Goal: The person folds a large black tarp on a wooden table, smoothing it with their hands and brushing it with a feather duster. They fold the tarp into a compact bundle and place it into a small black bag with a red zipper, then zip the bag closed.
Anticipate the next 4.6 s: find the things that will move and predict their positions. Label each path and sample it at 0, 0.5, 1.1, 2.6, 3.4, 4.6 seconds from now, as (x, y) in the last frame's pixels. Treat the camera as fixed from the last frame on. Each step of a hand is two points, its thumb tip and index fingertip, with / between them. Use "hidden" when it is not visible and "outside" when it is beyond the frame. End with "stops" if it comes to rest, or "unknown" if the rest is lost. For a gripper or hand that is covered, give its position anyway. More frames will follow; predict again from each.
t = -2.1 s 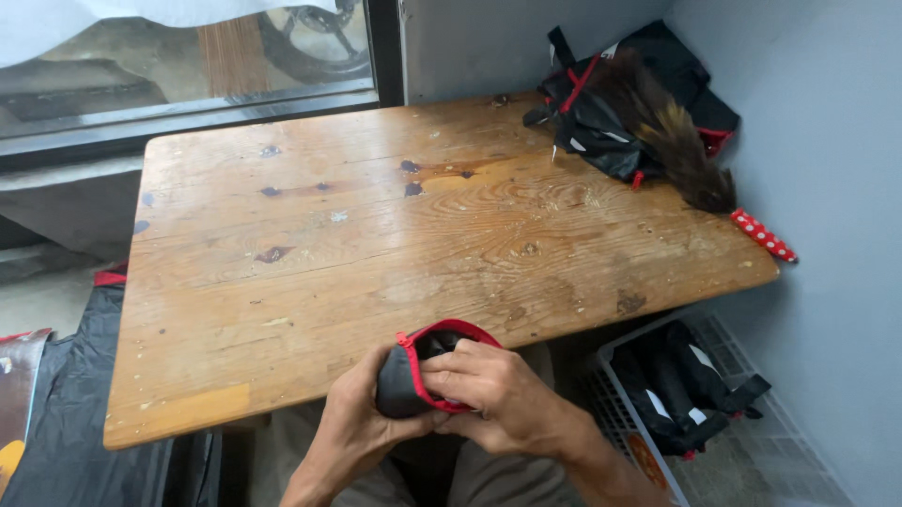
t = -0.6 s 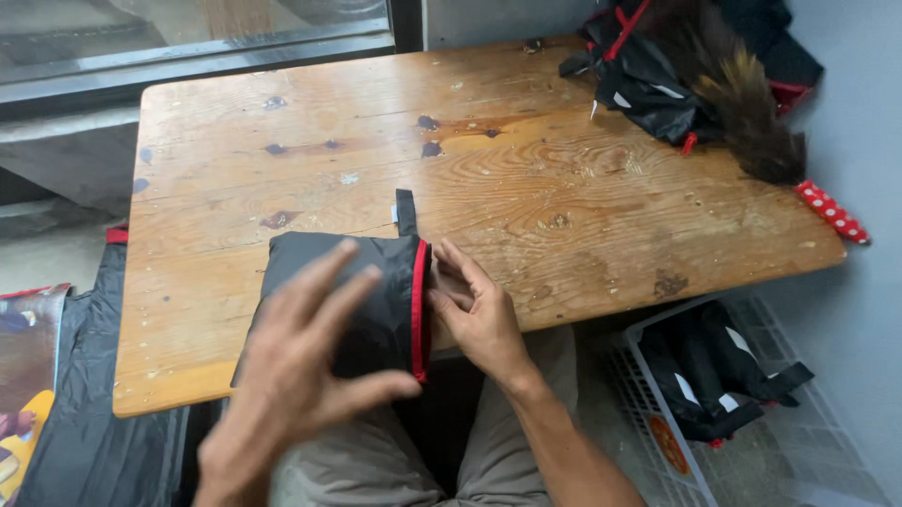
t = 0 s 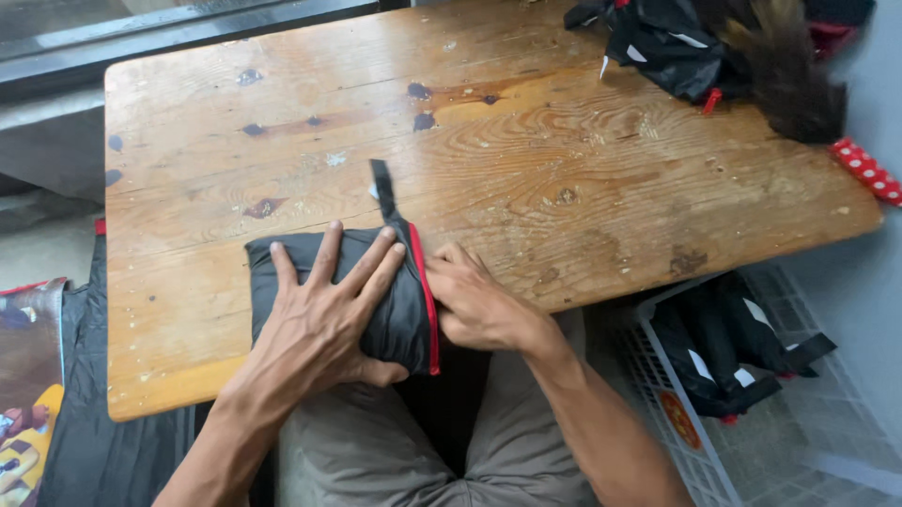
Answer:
small black bag with red zipper: (352, 299) (351, 304) (339, 314) (458, 371) (492, 395) (493, 379)
left hand: (405, 389)/(403, 255) (408, 385)/(393, 257) (394, 365)/(420, 323) (472, 443)/(432, 411) (482, 457)/(479, 404) (520, 453)/(528, 405)
right hand: (436, 317)/(422, 312) (436, 405)/(449, 367) (387, 431)/(409, 394) (488, 425)/(464, 416) (528, 442)/(501, 447) (521, 435)/(514, 449)

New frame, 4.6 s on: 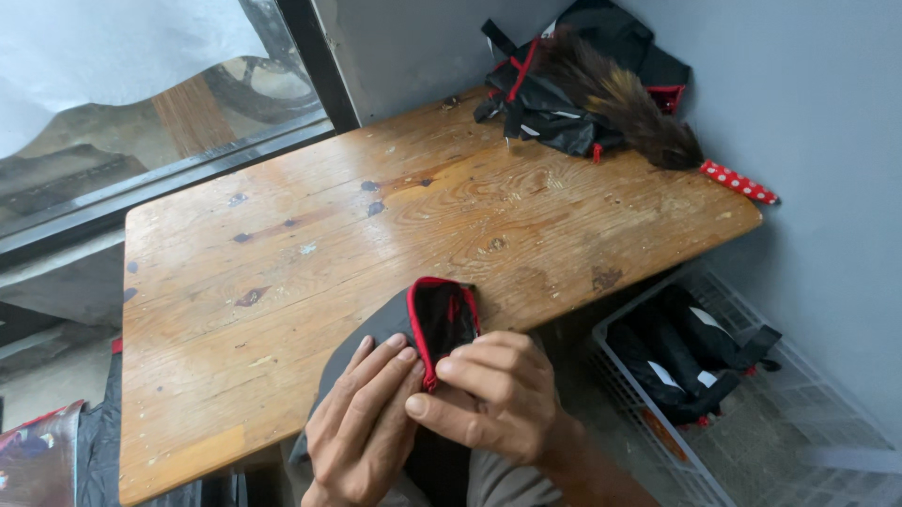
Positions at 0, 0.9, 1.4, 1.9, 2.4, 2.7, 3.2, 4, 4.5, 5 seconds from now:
small black bag with red zipper: (395, 363) (387, 366) (374, 361) (397, 384) (406, 395) (389, 357) (367, 362) (348, 362) (341, 362) (359, 369)
left hand: (418, 413)/(424, 380) (463, 401)/(459, 404) (450, 405)/(447, 410) (324, 481)/(335, 400) (426, 384)/(400, 324) (382, 333)/(337, 292) (428, 442)/(379, 354) (368, 418)/(347, 363) (370, 408)/(333, 366) (422, 407)/(397, 365)
right hand: (425, 406)/(414, 411) (460, 351)/(461, 354) (440, 338)/(441, 340) (452, 341)/(428, 327) (414, 376)/(419, 341) (462, 356)/(437, 345) (420, 382)/(410, 369) (367, 419)/(341, 410) (363, 390)/(362, 387) (416, 266)/(418, 268)

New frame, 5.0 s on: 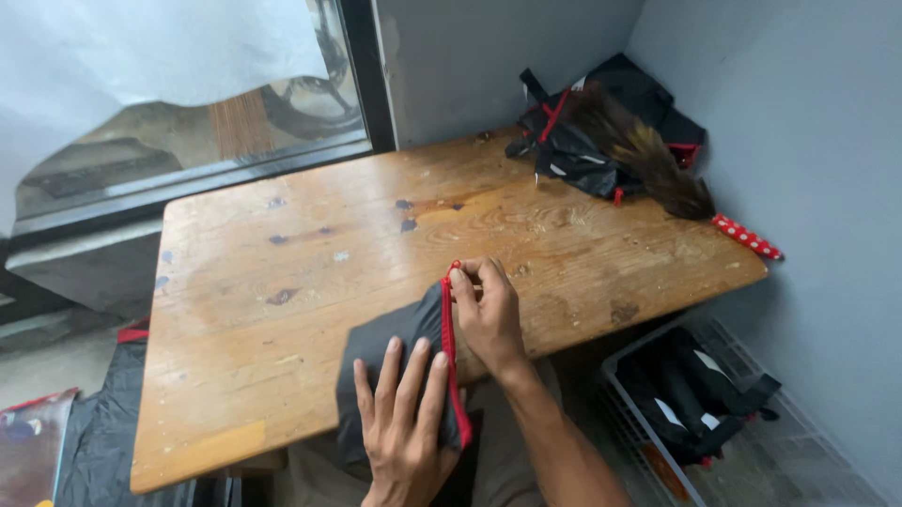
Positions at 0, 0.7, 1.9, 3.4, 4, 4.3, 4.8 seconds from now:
small black bag with red zipper: (402, 369) (385, 342) (424, 358) (396, 329) (397, 330) (392, 333) (394, 325)
feather duster with red polka-dot handle: (662, 172) (662, 172) (662, 172) (668, 169) (418, 325) (433, 367) (461, 358)
left hand: (464, 409)/(445, 366) (403, 382)/(379, 313) (375, 345)/(387, 316) (378, 399)/(356, 359) (363, 404)/(359, 386) (365, 413)/(339, 407) (358, 409)/(324, 414)
right hand: (458, 279)/(458, 282) (352, 399)/(378, 307) (473, 286)/(457, 265) (707, 219)/(718, 218) (491, 324)/(448, 313) (510, 363)/(486, 345) (537, 363)/(515, 341)

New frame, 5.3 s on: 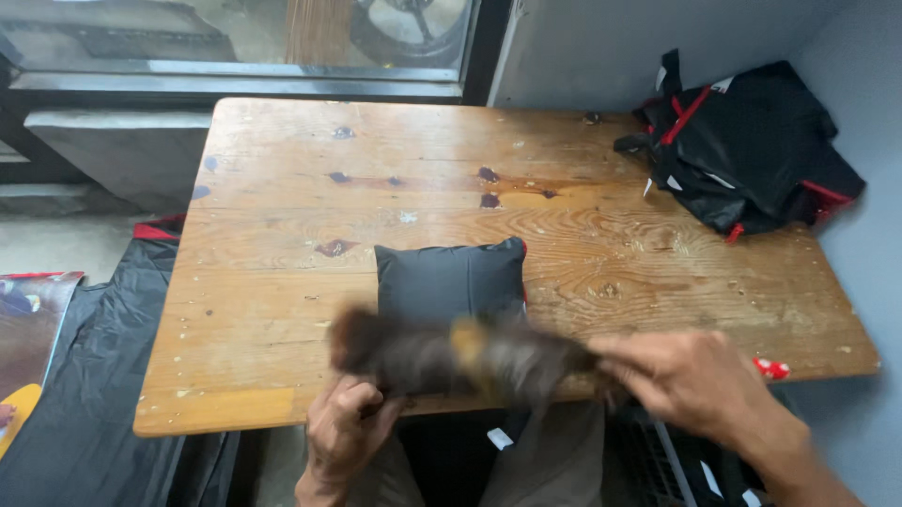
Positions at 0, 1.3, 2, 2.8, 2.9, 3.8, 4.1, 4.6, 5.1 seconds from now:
small black bag with red zipper: (451, 313) (452, 316) (426, 339) (429, 342) (429, 342) (480, 440) (481, 456) outside outside
feather duster with red polka-dot handle: (528, 363) (510, 218) (510, 312) (525, 223) (496, 234) (477, 242) stops
left hand: (403, 402)/(374, 405) (386, 318)/(326, 280) (369, 401)/(380, 389) (311, 334)/(314, 322) (368, 308)/(315, 282) (466, 496)/(455, 446) (458, 489)/(444, 453) outside/(467, 506) outside
right hand: (610, 381)/(592, 353) (527, 290)/(530, 296) (597, 391)/(579, 355) (581, 270)/(580, 268) (560, 270)/(558, 260) (505, 482)/(512, 436) (536, 475)/(537, 431) outside outside

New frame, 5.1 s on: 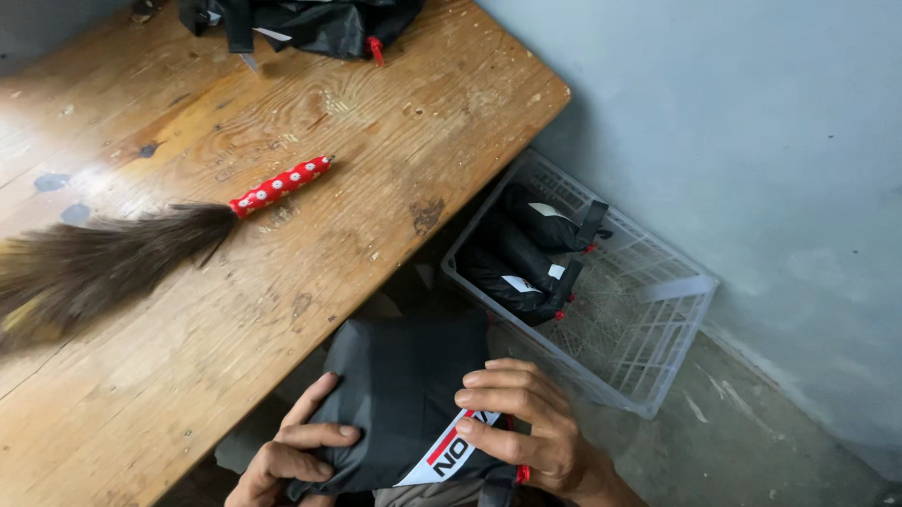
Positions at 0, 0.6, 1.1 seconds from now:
small black bag with red zipper: (406, 403) (618, 225) (581, 204)
left hand: (325, 487)/(319, 496) (549, 324)/(535, 271) (577, 302)/(561, 246)
right hand: (481, 449)/(459, 434) (650, 272)/(678, 239) (606, 235)/(603, 205)

